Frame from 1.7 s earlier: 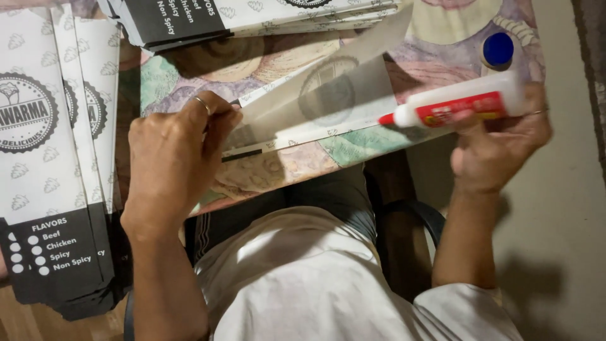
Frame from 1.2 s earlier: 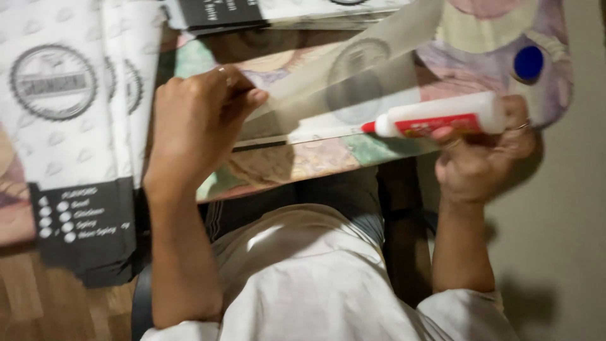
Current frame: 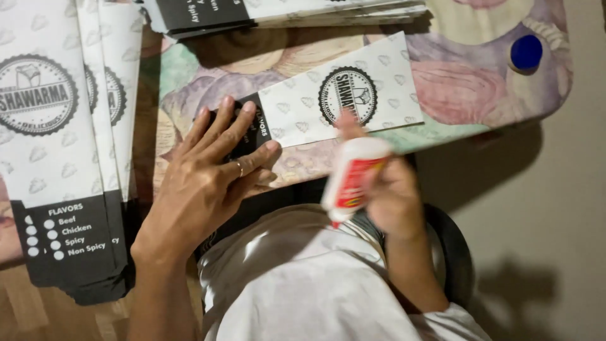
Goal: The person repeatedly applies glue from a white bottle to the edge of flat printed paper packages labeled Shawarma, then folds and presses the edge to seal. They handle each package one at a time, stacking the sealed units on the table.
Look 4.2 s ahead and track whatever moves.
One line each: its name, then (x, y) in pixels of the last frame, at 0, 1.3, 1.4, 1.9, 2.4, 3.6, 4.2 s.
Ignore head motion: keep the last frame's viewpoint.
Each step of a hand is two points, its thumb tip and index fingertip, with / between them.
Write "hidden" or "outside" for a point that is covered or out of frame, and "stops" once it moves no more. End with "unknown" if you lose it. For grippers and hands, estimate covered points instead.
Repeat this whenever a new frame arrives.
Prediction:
white glue bottle with red label: (354, 180) (486, 75) stops
printed shawarma paper package: (317, 102) (64, 144) stops
printed shawarma paper package: (284, 8) (300, 9) (307, 56) (312, 100) (313, 101) (314, 107) (312, 108)
left hand: (267, 178)/(279, 140) (48, 183)/(10, 176) (120, 167)/(81, 160) (257, 151)/(273, 140) (263, 147)/(275, 136) (306, 119)/(309, 81) (242, 138)/(200, 104)
right hand: (367, 175)/(350, 124) (387, 27)/(354, 26) (401, 75)/(360, 72) (393, 125)/(383, 120) (396, 126)/(384, 124) (349, 138)/(351, 64) (360, 140)/(381, 50)

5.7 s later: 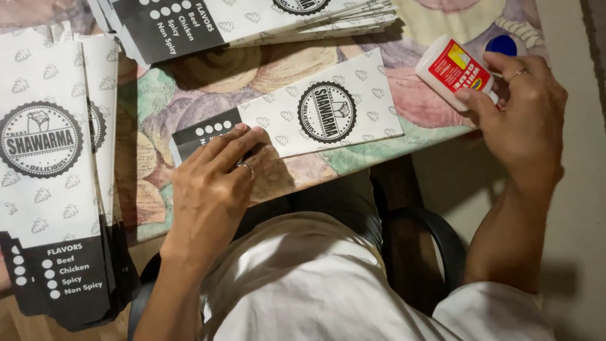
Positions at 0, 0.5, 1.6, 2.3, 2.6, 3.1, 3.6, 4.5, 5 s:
white glue bottle with red label: (455, 75) (457, 76) (457, 76) (457, 76) (456, 73) (471, 82) (418, 118) (343, 139) (236, 158)
printed shawarma paper package: (292, 118) (288, 117) (288, 122) (288, 121) (290, 120) (290, 118) (301, 118) (286, 108) (285, 104)
left hand: (268, 162)/(268, 148) (271, 162)/(271, 154) (310, 148)/(320, 91) (190, 167)/(163, 124) (233, 168)/(250, 134) (262, 157)/(271, 144) (239, 116)/(237, 119) (231, 100)/(218, 119) (231, 100)/(214, 118)
right hand: (463, 92)/(488, 58) (369, 139)/(369, 134) (351, 144)/(341, 76) (385, 132)/(373, 86) (484, 89)/(495, 62) (458, 108)/(501, 81) (403, 139)/(472, 118) (334, 155)/(392, 128) (222, 182)/(242, 146)

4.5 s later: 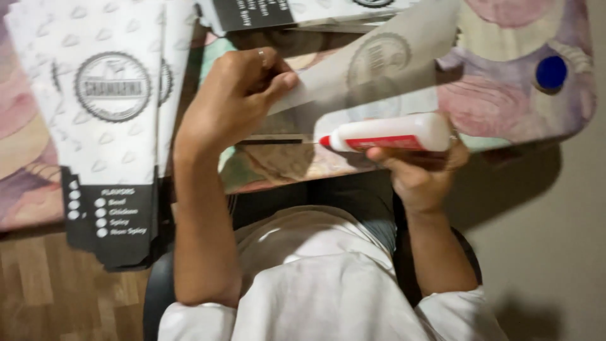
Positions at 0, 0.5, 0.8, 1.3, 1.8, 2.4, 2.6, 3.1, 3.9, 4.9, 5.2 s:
white glue bottle with red label: (386, 134) (296, 131) (371, 138) (473, 165) (495, 89) (502, 93) stops
printed shawarma paper package: (341, 95) (342, 90) (339, 98) (337, 106) (337, 156) (96, 119) stops
printed shawarma paper package: (331, 9) (331, 9) (331, 9) (331, 9) (331, 9) (334, 75) (332, 107) (335, 107) (335, 108) (334, 108) (331, 111)
left hand: (294, 78)/(278, 94) (294, 78)/(276, 93) (317, 134)/(306, 137) (315, 162)/(320, 136) (298, 176)/(305, 148) (110, 136)/(84, 128) (284, 156)/(290, 132) (287, 141)/(301, 134) (290, 142)/(291, 142) (292, 162)/(310, 141) (273, 169)/(287, 149)
right hand: (374, 149)/(437, 130) (275, 153)/(299, 122) (361, 166)/(368, 155) (476, 176)/(490, 135) (505, 70)/(531, 37) (402, 79)/(371, 85) (365, 146)/(363, 122) (410, 131)/(400, 131) (410, 133)/(401, 134) (358, 137)/(374, 119) (365, 144)/(372, 69)

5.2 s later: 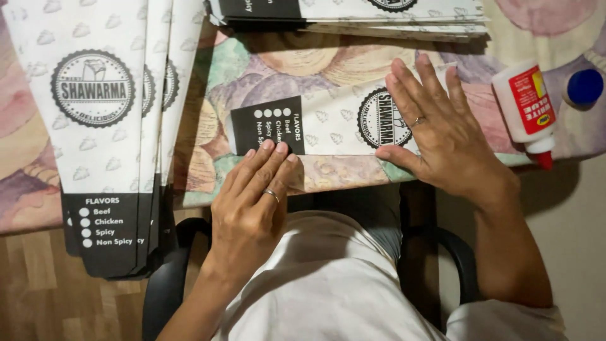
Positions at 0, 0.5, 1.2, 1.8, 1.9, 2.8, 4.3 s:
white glue bottle with red label: (526, 108) (526, 108) (526, 108) (526, 108) (526, 108) (527, 100) (497, 148)
printed shawarma paper package: (343, 120) (350, 119) (346, 123) (350, 117) (350, 119) (353, 118) (364, 115)
left hand: (279, 179)/(295, 160) (354, 149)/(338, 123) (225, 148)/(235, 106) (315, 146)/(316, 98) (315, 145)/(317, 95) (326, 153)/(325, 134) (305, 95)/(297, 98)
right hand: (377, 155)/(389, 78) (382, 153)/(389, 78) (382, 153)/(395, 71) (347, 185)/(363, 89) (374, 150)/(422, 61) (516, 121)/(566, 84) (478, 159)/(554, 158)

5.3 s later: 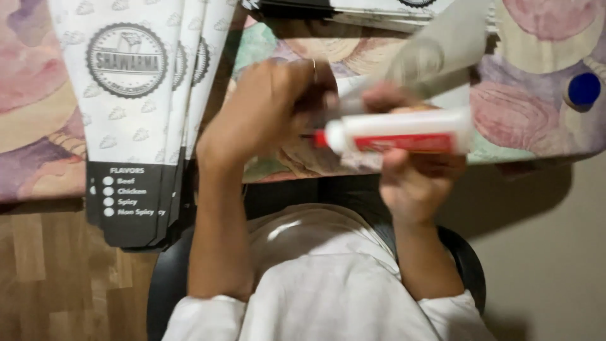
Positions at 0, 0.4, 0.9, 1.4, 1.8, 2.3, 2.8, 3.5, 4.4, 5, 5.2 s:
white glue bottle with red label: (396, 133) (422, 176) (538, 126) (536, 112) stops
printed shawarma paper package: (374, 95) (362, 106) (359, 120) (170, 97) (157, 104) stops
printed shawarma paper package: (367, 2) (367, 2) (367, 2) outside (371, 56) (361, 110) (362, 109) (361, 110) stops
left hand: (325, 106)/(323, 91) (330, 155)/(345, 131) (342, 166)/(374, 140) (120, 103)/(114, 158) (186, 113)/(162, 97) (326, 146)/(336, 136) (327, 141)/(336, 131) (330, 143)/(340, 141) (347, 117)/(359, 91) (346, 128)/(369, 78) (345, 117)/(361, 77)
right hand: (396, 152)/(390, 113) (426, 184)/(417, 130) (522, 126)/(555, 105) (439, 26)/outside (464, 81)/(422, 70) (443, 147)/(436, 138) (446, 142)/(440, 139) (453, 139)/(424, 140) (379, 141)/(384, 105) (418, 110)/(454, 52) (382, 132)/(402, 74)

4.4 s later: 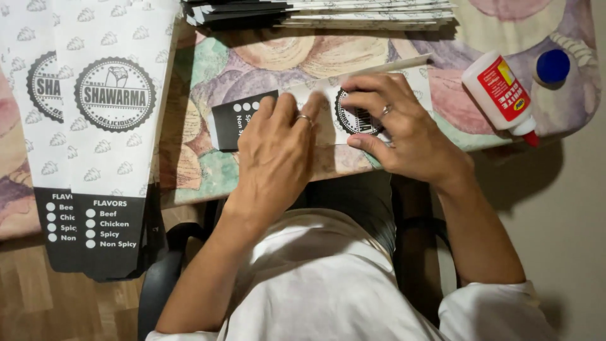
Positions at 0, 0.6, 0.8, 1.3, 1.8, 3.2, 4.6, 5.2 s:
white glue bottle with red label: (500, 95) (500, 95) (500, 95) (500, 95) (500, 95) (512, 121) (284, 139) (386, 181)
printed shawarma paper package: (324, 112) (326, 114) (326, 113) (326, 111) (324, 109) (342, 110) (329, 96) (326, 110)
left hand: (309, 120)/(317, 92) (312, 130)/(328, 78) (308, 119)/(317, 77) (209, 145)/(189, 121) (277, 157)/(275, 147) (293, 107)/(275, 111) (283, 83)/(251, 93) (288, 166)/(299, 148)
right hand: (345, 140)/(342, 104) (376, 106)/(408, 42) (348, 130)/(359, 70) (356, 136)/(383, 63) (462, 128)/(437, 73) (499, 134)/(587, 121) (273, 162)/(300, 129) (390, 188)/(386, 133)

